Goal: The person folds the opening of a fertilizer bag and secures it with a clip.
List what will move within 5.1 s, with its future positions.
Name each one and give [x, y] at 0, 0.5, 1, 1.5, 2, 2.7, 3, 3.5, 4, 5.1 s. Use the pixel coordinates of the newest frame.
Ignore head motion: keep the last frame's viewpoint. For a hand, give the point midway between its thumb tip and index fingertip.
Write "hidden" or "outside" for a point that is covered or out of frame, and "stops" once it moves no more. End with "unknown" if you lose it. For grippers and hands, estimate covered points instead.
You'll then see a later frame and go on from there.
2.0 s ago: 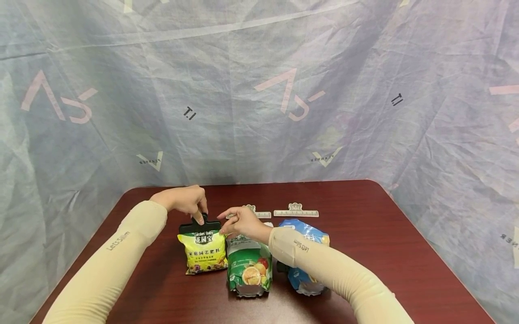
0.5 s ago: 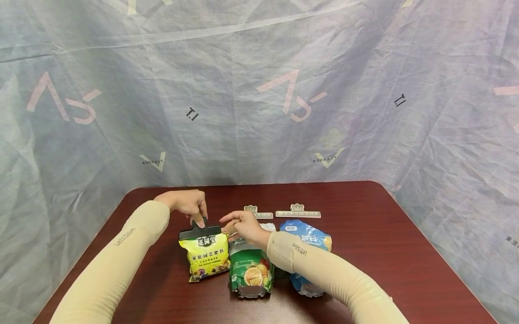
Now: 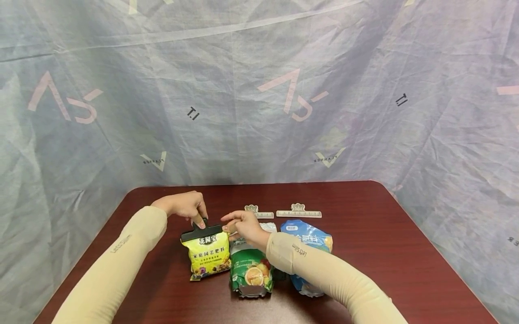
small yellow fertilizer bag: [208, 255] [208, 255] [208, 256] [208, 256] [208, 255] [208, 255] [209, 255] [209, 256] [208, 256] [202, 266]
left hand: [206, 226] [206, 227] [204, 230] [205, 229] [205, 229] [209, 226] [206, 228] [193, 237] [192, 237] [189, 240]
right hand: [224, 225] [225, 223] [223, 223] [222, 223] [222, 224] [223, 228] [223, 228] [225, 230] [223, 233] [217, 240]

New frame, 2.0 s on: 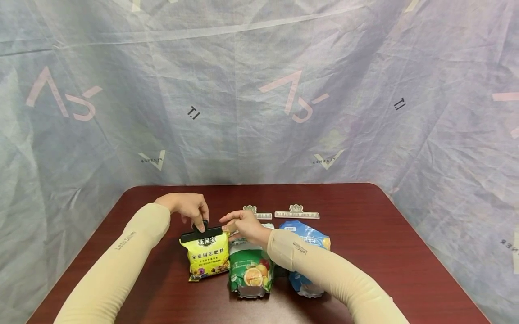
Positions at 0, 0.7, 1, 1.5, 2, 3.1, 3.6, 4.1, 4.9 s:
black bag clip: [201, 234] [202, 234] [203, 233] [204, 234] [203, 234] [199, 240] [194, 243] stops
small yellow fertilizer bag: [207, 256] [207, 255] [208, 255] [209, 256] [207, 257] [201, 266] [192, 271] [188, 273] [186, 274]
left hand: [205, 229] [208, 226] [205, 228] [192, 237] [191, 237] [188, 240] [182, 242] [179, 244] [178, 246]
right hand: [221, 224] [222, 228] [223, 229] [224, 230] [222, 233] [216, 240] [209, 244] [206, 247] [205, 249]

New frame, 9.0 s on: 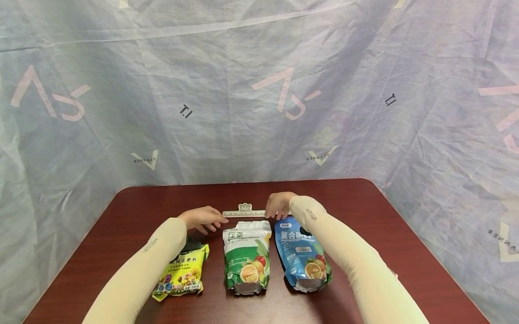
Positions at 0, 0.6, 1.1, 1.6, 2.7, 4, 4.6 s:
left hand: [226, 222] [234, 227] [235, 229] [235, 228] [234, 229] [233, 225] [234, 224]

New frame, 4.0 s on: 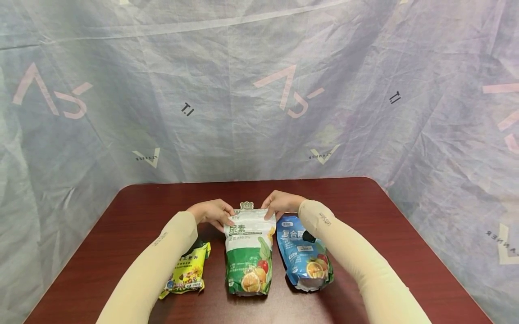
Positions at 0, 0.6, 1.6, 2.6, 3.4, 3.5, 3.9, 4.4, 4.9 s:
green and white fertilizer bag: [249, 252] [249, 250] [252, 245] [255, 238] [256, 235] [256, 235] [257, 236] stops
left hand: [235, 224] [235, 223] [238, 215] [240, 209] [240, 207] [241, 207] [242, 210] [242, 214] [240, 217]
right hand: [263, 217] [264, 216] [267, 208] [269, 200] [271, 199] [271, 199] [273, 202] [274, 206] [272, 209]

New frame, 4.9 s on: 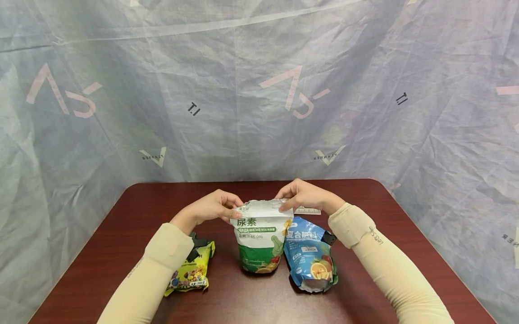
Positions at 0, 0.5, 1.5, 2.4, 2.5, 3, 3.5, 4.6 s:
right hand: [277, 208] [277, 209] [276, 198] [272, 227] stops

